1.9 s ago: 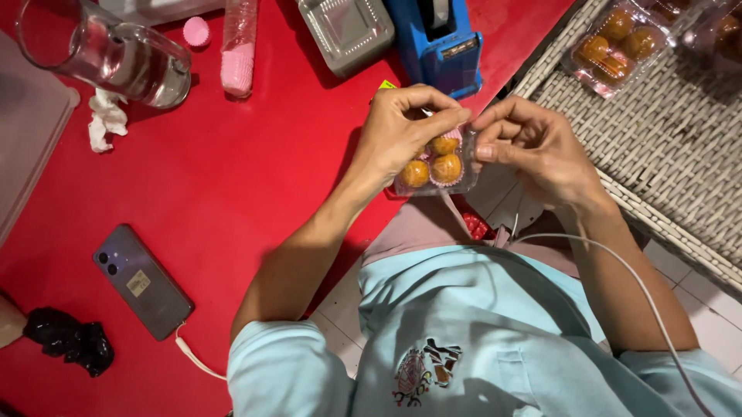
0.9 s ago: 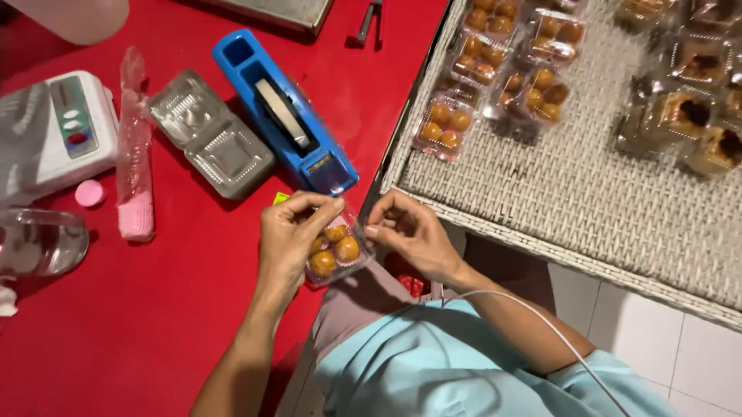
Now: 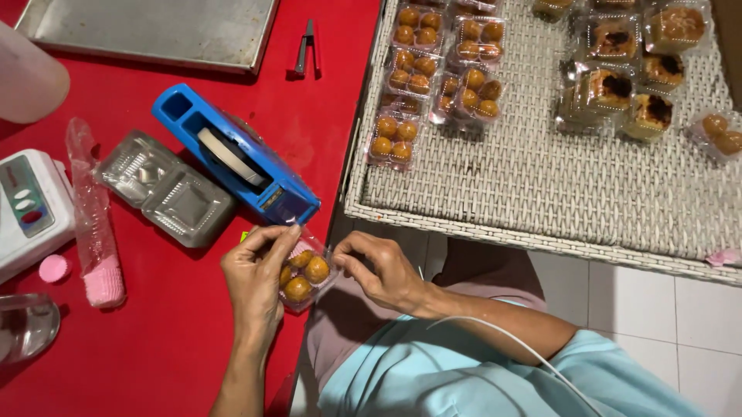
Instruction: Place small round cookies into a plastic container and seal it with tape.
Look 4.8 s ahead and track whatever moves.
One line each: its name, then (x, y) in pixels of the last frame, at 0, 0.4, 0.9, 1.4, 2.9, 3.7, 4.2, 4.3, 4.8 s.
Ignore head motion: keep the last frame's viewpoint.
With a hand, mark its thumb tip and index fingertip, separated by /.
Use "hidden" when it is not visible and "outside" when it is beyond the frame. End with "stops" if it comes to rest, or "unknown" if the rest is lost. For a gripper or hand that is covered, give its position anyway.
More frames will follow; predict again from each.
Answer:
clear plastic container with four round cookies: (299, 273) (302, 269) (305, 269) (310, 253) (312, 262) (298, 291) (283, 313) (285, 306) (297, 298)
left hand: (301, 228)/(296, 231) (305, 227)/(298, 227) (298, 231)/(297, 225) (299, 241)/(294, 226) (319, 272)/(295, 237) (301, 304)/(284, 267) (281, 320)/(268, 273) (283, 311)/(273, 266) (299, 297)/(296, 256)
right hand: (334, 259)/(334, 263) (323, 240)/(321, 231) (311, 228)/(314, 230) (330, 208)/(333, 209) (331, 198)/(317, 206) (270, 218)/(272, 219) (350, 279)/(341, 283) (346, 273)/(336, 273) (334, 270)/(327, 265)

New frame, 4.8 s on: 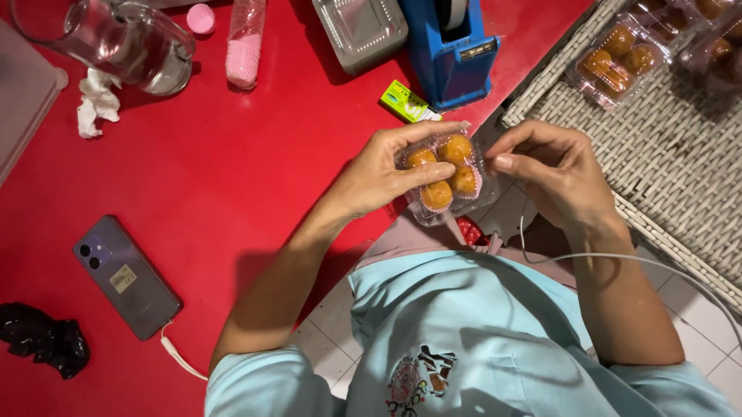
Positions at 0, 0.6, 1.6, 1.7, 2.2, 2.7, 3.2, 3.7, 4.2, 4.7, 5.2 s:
clear plastic container with four round cookies: (444, 171) (439, 172) (441, 169) (442, 170) (442, 175) (441, 180) (438, 178) (443, 186) (459, 183) (458, 175) (454, 167)
left hand: (453, 171)/(465, 128) (447, 168)/(459, 130) (444, 165)/(454, 127) (448, 170)/(458, 129) (454, 178)/(466, 135) (455, 181)/(467, 140) (454, 180)/(465, 145) (466, 180)/(474, 151) (497, 146)/(487, 154) (484, 134)/(481, 132) (473, 119)/(469, 117)
right hand: (498, 164)/(492, 156) (494, 165)/(493, 156) (511, 157)/(511, 155) (502, 157)/(502, 152) (486, 160)/(487, 146) (475, 163)/(478, 147) (465, 162)/(470, 146) (471, 168)/(474, 163) (482, 165)/(485, 167) (497, 151)/(490, 157) (493, 172)/(495, 164)

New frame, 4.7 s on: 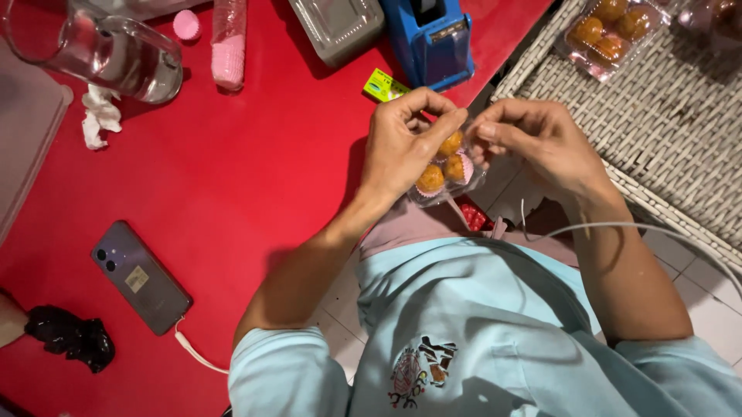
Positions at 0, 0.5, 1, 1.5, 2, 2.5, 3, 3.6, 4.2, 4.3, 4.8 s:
clear plastic container with four round cookies: (441, 161) (436, 153) (426, 155) (429, 160) (417, 166) (420, 172) (409, 159) (413, 162) (414, 166) stops
strip of clear tape: hidden hidden hidden hidden hidden hidden (473, 89) (462, 110) (470, 114) (475, 114) (473, 119)
left hand: (463, 116)/(460, 115) (450, 102)/(447, 101) (443, 101)/(440, 99) (448, 148)/(437, 109) (438, 158)/(436, 128) (434, 164)/(442, 132) (425, 151)/(422, 120) (433, 160)/(428, 129) (440, 164)/(437, 122) stops
right hand: (477, 133)/(473, 139) (477, 155)/(478, 147) (459, 147)/(458, 122) (453, 139)/(450, 112) (430, 112)/(433, 104) (466, 113)/(467, 108) (483, 116)/(477, 69) (468, 160)/(458, 81) (474, 153)/(469, 82) (478, 152)/(475, 86) (481, 156)/(475, 88)

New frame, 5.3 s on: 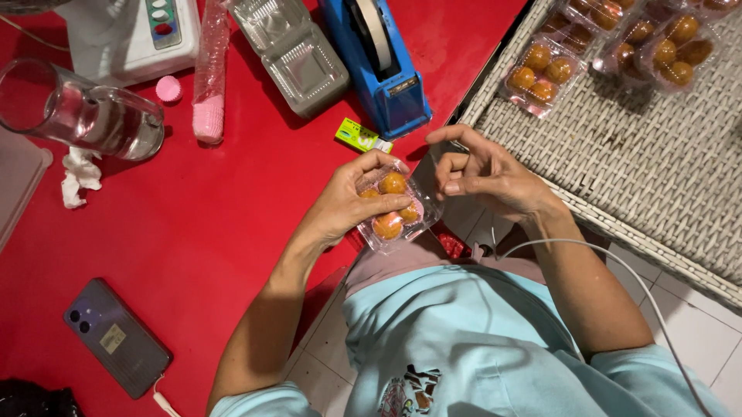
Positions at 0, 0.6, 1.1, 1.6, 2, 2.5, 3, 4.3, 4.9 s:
clear plastic container with four round cookies: (390, 205) (391, 206) (390, 206) (391, 207) (391, 208) (392, 208) (394, 208) (383, 209) (375, 198)
left hand: (412, 203)/(407, 165) (410, 204)/(407, 166) (410, 204)/(407, 166) (410, 206)/(406, 166) (413, 207)/(406, 174) (414, 206)/(408, 178) (414, 206)/(411, 172) (412, 193)/(403, 182) (398, 178)/(393, 165)
right hand: (446, 191)/(431, 137) (447, 192)/(443, 182) (446, 190)/(442, 181) (446, 192)/(439, 179) (447, 200)/(443, 193) (433, 202)/(433, 196) (430, 203)/(428, 192) (419, 204)/(417, 176) (418, 196)/(418, 192)

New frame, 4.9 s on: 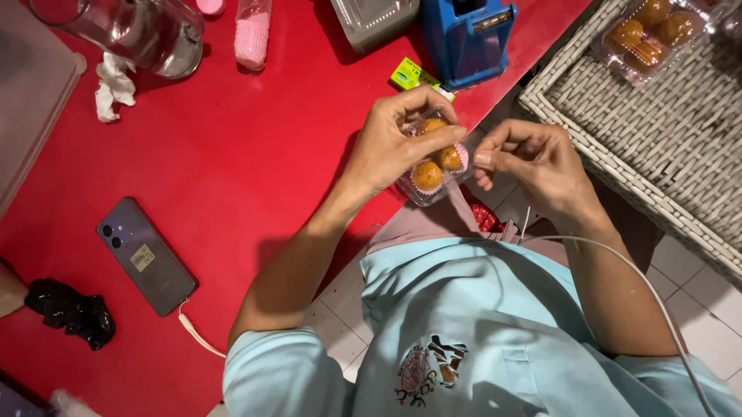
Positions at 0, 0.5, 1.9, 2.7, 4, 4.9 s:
clear plastic container with four round cookies: (431, 154) (439, 149) (426, 147) (432, 140) (439, 141) (438, 142)
left hand: (463, 134)/(459, 118) (472, 165)/(470, 91) (453, 105)/(447, 101) (439, 85)/(437, 82) (437, 83)/(439, 88) (435, 82)/(430, 94)
right hand: (476, 159)/(476, 155) (485, 143)/(484, 143) (468, 141)/(471, 140) (475, 139)/(477, 139) (484, 137)/(488, 135) (479, 136)/(479, 120)

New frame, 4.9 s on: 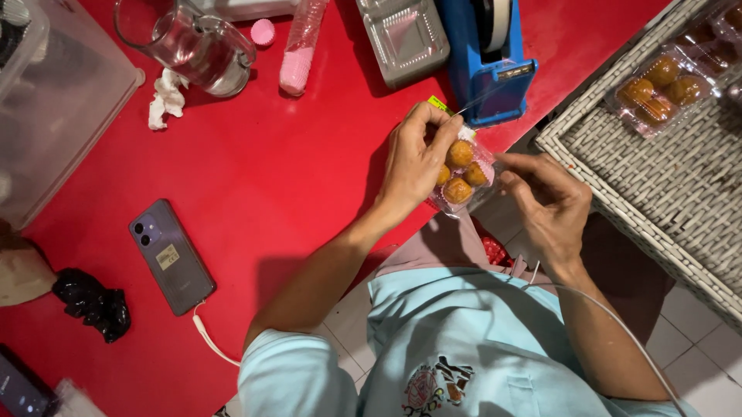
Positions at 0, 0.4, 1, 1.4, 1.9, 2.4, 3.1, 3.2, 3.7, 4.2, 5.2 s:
clear plastic container with four round cookies: (457, 174) (455, 175) (453, 176) (451, 175) (454, 177) (463, 199) (451, 179) (448, 182) (454, 180) (448, 180) (517, 183)
left hand: (458, 121)/(452, 130) (460, 123)/(451, 134) (459, 123)/(451, 135) (458, 122)/(452, 134) (459, 122)/(450, 135) (458, 122)/(446, 134) (467, 130)/(457, 135) (471, 136)/(463, 138) (478, 169)/(484, 140) (479, 174)/(482, 148) (504, 64)/(516, 36)
right hand: (496, 172)/(496, 157) (496, 161)/(494, 163) (492, 158)/(495, 154) (486, 163)/(491, 155) (488, 163)/(489, 163) (506, 147)/(487, 165) (477, 157)/(489, 138) (476, 159)/(490, 139) (490, 166)/(503, 148) (488, 154)/(490, 152) (547, 140)/(533, 134)

